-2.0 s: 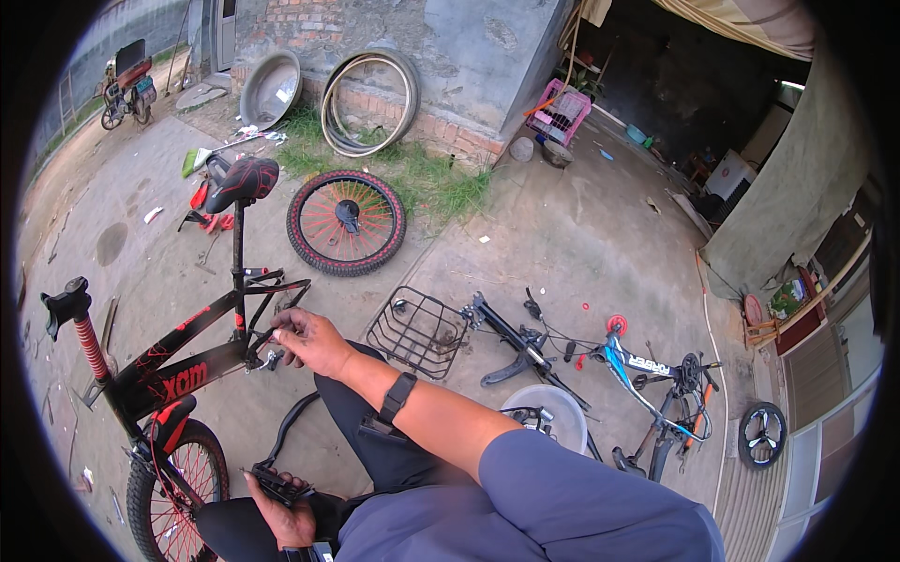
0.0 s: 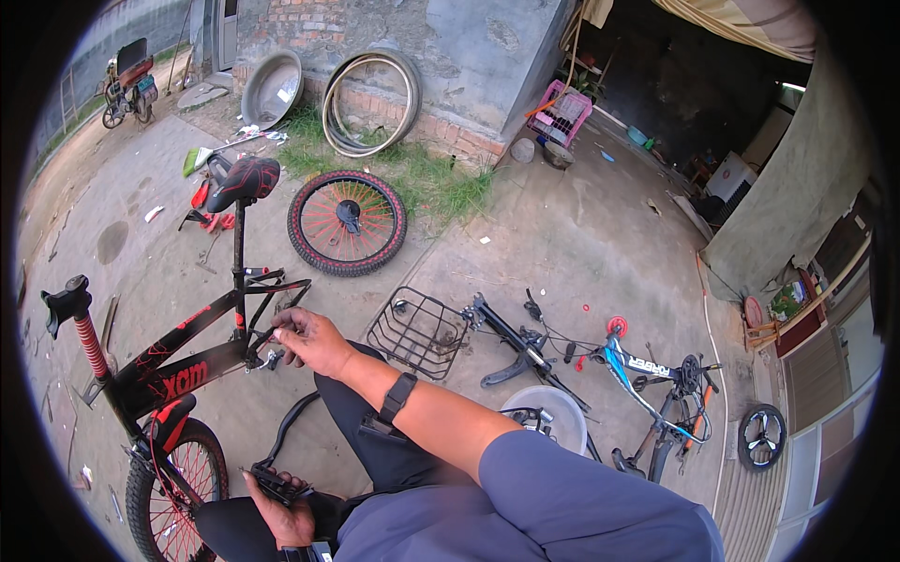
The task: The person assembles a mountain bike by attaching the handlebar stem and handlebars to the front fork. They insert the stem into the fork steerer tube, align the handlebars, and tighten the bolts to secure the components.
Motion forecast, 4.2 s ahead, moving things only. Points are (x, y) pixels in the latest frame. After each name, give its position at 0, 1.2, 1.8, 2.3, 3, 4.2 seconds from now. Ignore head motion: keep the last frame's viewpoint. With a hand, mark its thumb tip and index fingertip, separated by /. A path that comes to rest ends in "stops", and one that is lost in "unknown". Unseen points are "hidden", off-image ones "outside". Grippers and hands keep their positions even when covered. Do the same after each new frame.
black folding hex key multi-tool: (278, 486) (236, 490) (223, 504) (220, 515) hidden (220, 513)
left hand: (242, 473)/(269, 471) (217, 484)/(228, 473) (204, 502)/(215, 483) (201, 514)/(211, 495) unknown
right hand: (276, 331)/(274, 326) (267, 332)/(265, 313) (84, 311)/(77, 283) (96, 305)/(81, 261) (91, 309)/(81, 267) (118, 373)/(115, 355)

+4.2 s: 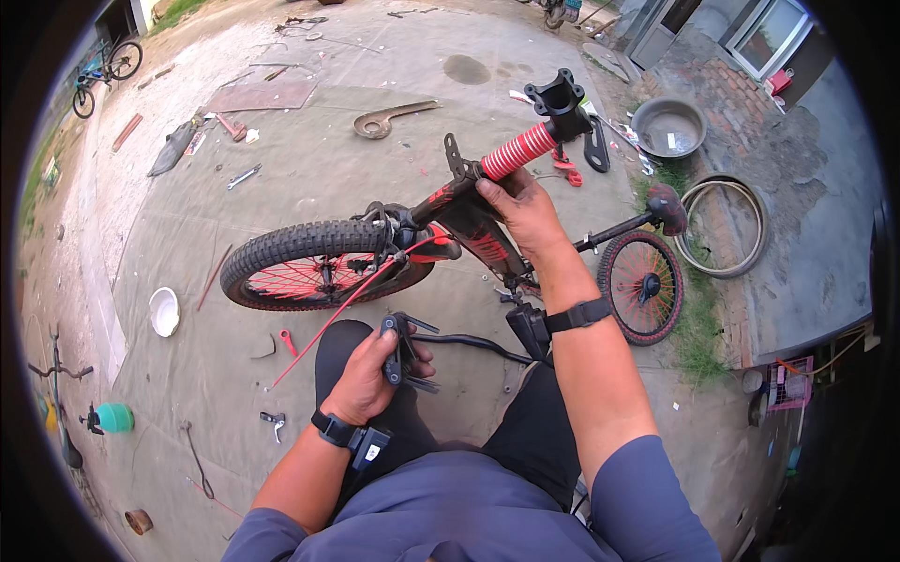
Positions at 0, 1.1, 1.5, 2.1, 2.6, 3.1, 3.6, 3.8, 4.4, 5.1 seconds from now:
black folding hex key multi-tool: (397, 350) (398, 350) (398, 349) (399, 349) (396, 347) (408, 346) (413, 346) (415, 346) (415, 346) (492, 308)
left hand: (388, 329)/(413, 329) (389, 330)/(413, 329) (388, 329)/(414, 330) (388, 328)/(415, 330) (390, 330)/(410, 325) (404, 332)/(420, 324) (408, 334)/(423, 325) (410, 333)/(425, 324) (410, 332)/(426, 325) (490, 335)/(483, 276)
right hand: (479, 182)/(483, 166) (504, 159)/(507, 144) (504, 162)/(505, 148) (492, 172)/(495, 156) (497, 192)/(504, 166) (539, 155)/(579, 103) (543, 148)/(546, 103) (544, 150)/(547, 109) (539, 152)/(544, 101) (526, 279)/(498, 284)

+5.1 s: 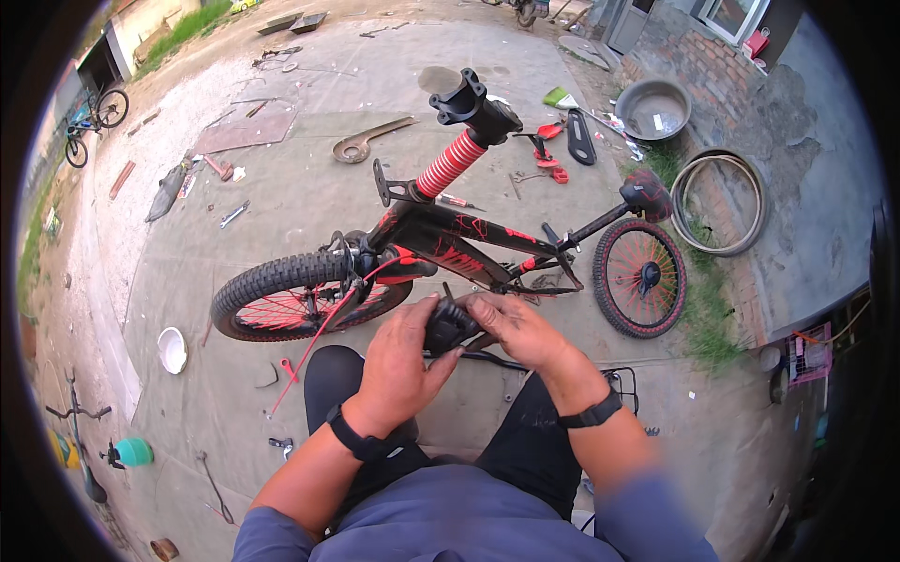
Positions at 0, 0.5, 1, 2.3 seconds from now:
black folding hex key multi-tool: (447, 326) (534, 270) (563, 147) (555, 138)
left hand: (451, 353)/(432, 295) (502, 310)/(509, 252) (448, 168)/(430, 108) (475, 128)/(461, 67)
right hand: (476, 294)/(455, 300) (517, 277)/(530, 248) (565, 100)/(550, 100) (532, 99)/(524, 99)

